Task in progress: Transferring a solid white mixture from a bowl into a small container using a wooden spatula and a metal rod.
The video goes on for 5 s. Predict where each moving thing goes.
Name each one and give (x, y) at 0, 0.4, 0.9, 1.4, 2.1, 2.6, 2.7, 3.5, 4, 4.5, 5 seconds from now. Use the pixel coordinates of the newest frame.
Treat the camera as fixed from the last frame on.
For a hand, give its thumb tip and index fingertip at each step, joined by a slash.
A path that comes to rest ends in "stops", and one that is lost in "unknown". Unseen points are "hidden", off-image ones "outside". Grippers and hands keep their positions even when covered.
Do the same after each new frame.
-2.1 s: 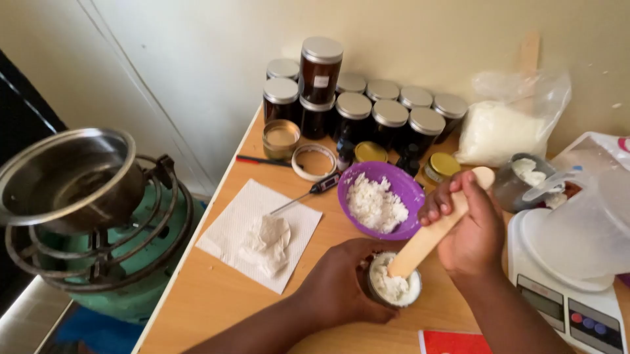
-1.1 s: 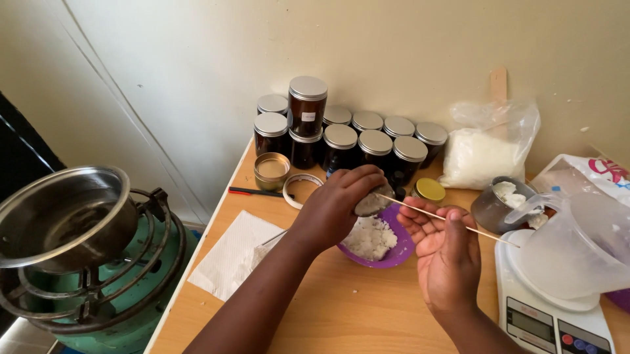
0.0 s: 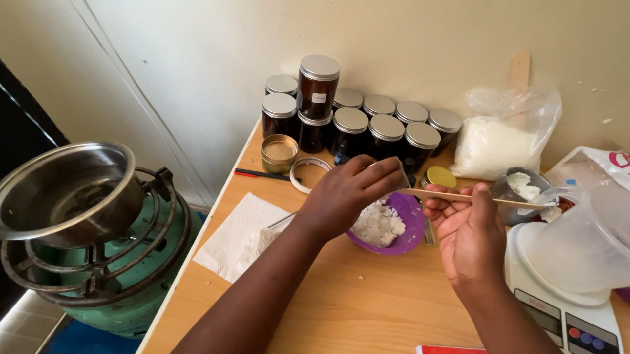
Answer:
small glass jar with white wax: (390, 179) (390, 179) (385, 175) (379, 177) (359, 176) (377, 179) (379, 180) (392, 180) (368, 153) (374, 310) (372, 329)
wooden spatula: (471, 200) (471, 224) (461, 225) (430, 231) (419, 231) (475, 211) (467, 210) (469, 206) (479, 211) (449, 204) (439, 206)
left hand: (375, 179)/(403, 172) (371, 188)/(402, 173) (364, 182)/(390, 157) (361, 181)/(386, 157) (347, 183)/(361, 159) (360, 179)/(385, 159) (358, 180)/(387, 160) (380, 183)/(401, 166) (337, 161)/(363, 133) (358, 344)/(365, 284) outside/(372, 290)
right hand: (483, 187)/(461, 190) (468, 214)/(460, 210) (456, 220)/(452, 212) (428, 236)/(410, 216) (403, 233)/(395, 216) (466, 206)/(458, 200) (453, 204)/(446, 200) (466, 195)/(454, 201) (464, 197)/(458, 209) (443, 198)/(443, 183) (430, 204)/(432, 189)

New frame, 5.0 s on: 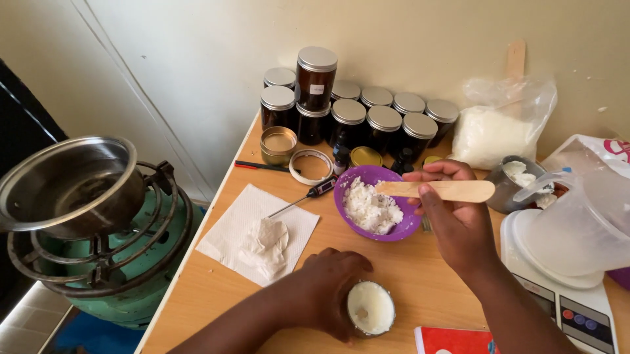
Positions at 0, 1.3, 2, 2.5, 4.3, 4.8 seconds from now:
small glass jar with white wax: (369, 308) (369, 311) (369, 311) (376, 288) stops
wooden spatula: (434, 190) (434, 196) (447, 183) (424, 193) (344, 218) (348, 223)
left hand: (351, 348)/(370, 274) (358, 194)/(374, 166) (358, 306)/(368, 232) (364, 311)/(366, 221) (361, 214)/(354, 196) (363, 216)/(356, 202)
right hand: (425, 187)/(427, 173) (426, 194)/(427, 177) (441, 174)/(438, 175) (416, 193)/(425, 166) unknown

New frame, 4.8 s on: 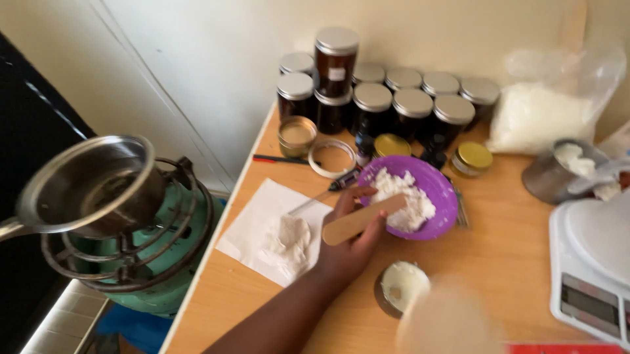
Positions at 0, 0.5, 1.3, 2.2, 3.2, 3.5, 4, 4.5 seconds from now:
wooden spatula: (364, 218) (362, 217) (347, 207) (341, 205) (345, 206) stops
pale wooden spatula: (448, 323) (365, 330) (403, 221) (420, 206) (437, 192) (465, 208) (465, 214) (468, 217)
left hand: (381, 211)/(373, 194) (370, 205)/(371, 195) (343, 192)/(354, 192) (331, 191)/(343, 187) (333, 194)/(344, 191) (343, 198)/(353, 197) stops
right hand: outside/(470, 305) (508, 338)/(446, 321) (408, 240)/(406, 222) (426, 221)/(415, 207) (445, 204)/(434, 190) (467, 189)/(448, 187) (464, 192)/(444, 187) (463, 196)/(446, 196)

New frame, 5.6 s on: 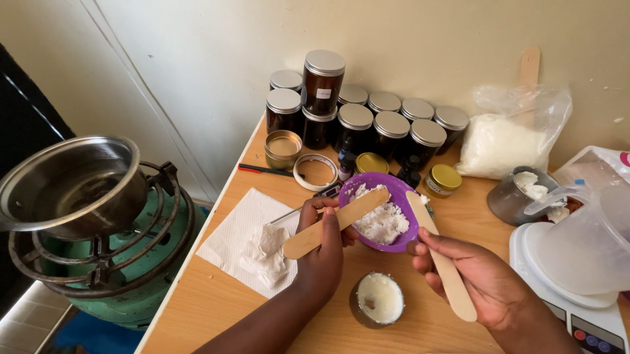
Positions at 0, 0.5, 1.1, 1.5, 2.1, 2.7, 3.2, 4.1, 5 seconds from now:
wooden spatula: (336, 223) (335, 222) (335, 225) (340, 224) (341, 227) (341, 219) (334, 211) (351, 224) (359, 233)
pale wooden spatula: (440, 256) (431, 257) (432, 253) (403, 224) (409, 222) (418, 213) (396, 227) (418, 209) (410, 216)
left hand: (328, 210)/(338, 209) (328, 209)/(336, 208) (332, 212)/(340, 212) (334, 213)/(342, 213) (335, 216)/(343, 213) (336, 209)/(345, 207) (320, 202)/(327, 192) (365, 224)/(350, 194) (364, 232)/(351, 206)
right hand: (425, 230)/(422, 235) (417, 245)/(413, 241) (419, 236)/(395, 234) (417, 232)/(394, 234) (420, 229)/(400, 229) (428, 222)/(406, 227) (401, 237)/(385, 233) (416, 227)/(405, 219) (392, 239)/(398, 217)

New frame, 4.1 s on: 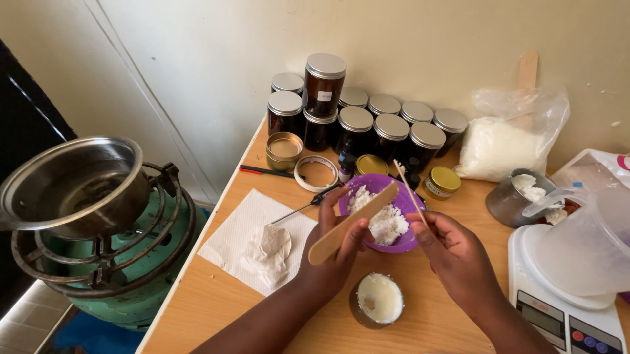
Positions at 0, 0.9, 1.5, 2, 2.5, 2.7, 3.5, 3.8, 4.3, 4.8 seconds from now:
wooden spatula: (352, 223) (360, 233) (346, 216) (343, 214) (341, 214) (341, 213) (359, 233) (360, 230) (347, 212) (345, 214)
pale wooden spatula: (418, 209) (411, 216) (388, 232) (402, 223) (413, 215) (418, 212) (408, 218) (420, 210) (403, 220) (405, 219)
left hand: (366, 224)/(352, 194) (365, 232)/(352, 206) (338, 218)/(328, 195) (334, 215)/(325, 194) (331, 215)/(323, 197) (331, 215)/(323, 196) (363, 236)/(361, 217) (362, 231)/(357, 214) (336, 214)/(332, 198) (336, 214)/(332, 200)
right hand: (416, 227)/(405, 219) (392, 238)/(398, 217) (392, 241)/(381, 250) (407, 230)/(393, 238) (417, 220)/(404, 237) (422, 216)/(408, 232) (413, 224)/(398, 233) (426, 213)/(412, 230) (403, 230)/(393, 236) (405, 229)/(396, 235)

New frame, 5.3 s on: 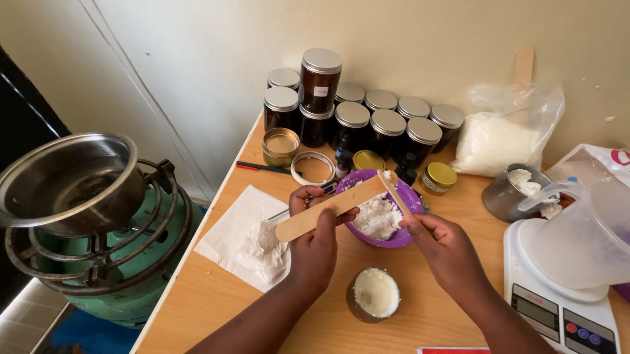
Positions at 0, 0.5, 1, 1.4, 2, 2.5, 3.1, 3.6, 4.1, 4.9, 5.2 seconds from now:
wooden spatula: (336, 206) (367, 235) (364, 235) (364, 224) (368, 229) (344, 201) (333, 188) (325, 196) (337, 205) (341, 202) (340, 200)
pale wooden spatula: (407, 213) (408, 216) (416, 205) (407, 215) (420, 205) (397, 222) (419, 202) (415, 205) (396, 225) (407, 215) (417, 205)
left hand: (327, 207)/(322, 195) (370, 244)/(376, 230) (367, 241)/(375, 233) (363, 234)/(373, 220) (364, 239)/(376, 222) (334, 202)/(312, 181) (326, 191)/(305, 184) (319, 192)/(304, 183) (332, 208)/(320, 191) (342, 206)/(326, 186) (338, 202)/(322, 186)
right hand: (408, 221)/(396, 224) (419, 220)/(406, 229) (421, 211)/(409, 222) (410, 219)/(397, 226) (423, 207)/(413, 224) (396, 229)/(390, 237) (425, 211)/(412, 222) (419, 209)/(406, 218) (392, 233)/(389, 241) (411, 221)/(396, 222) (423, 211)/(407, 216)

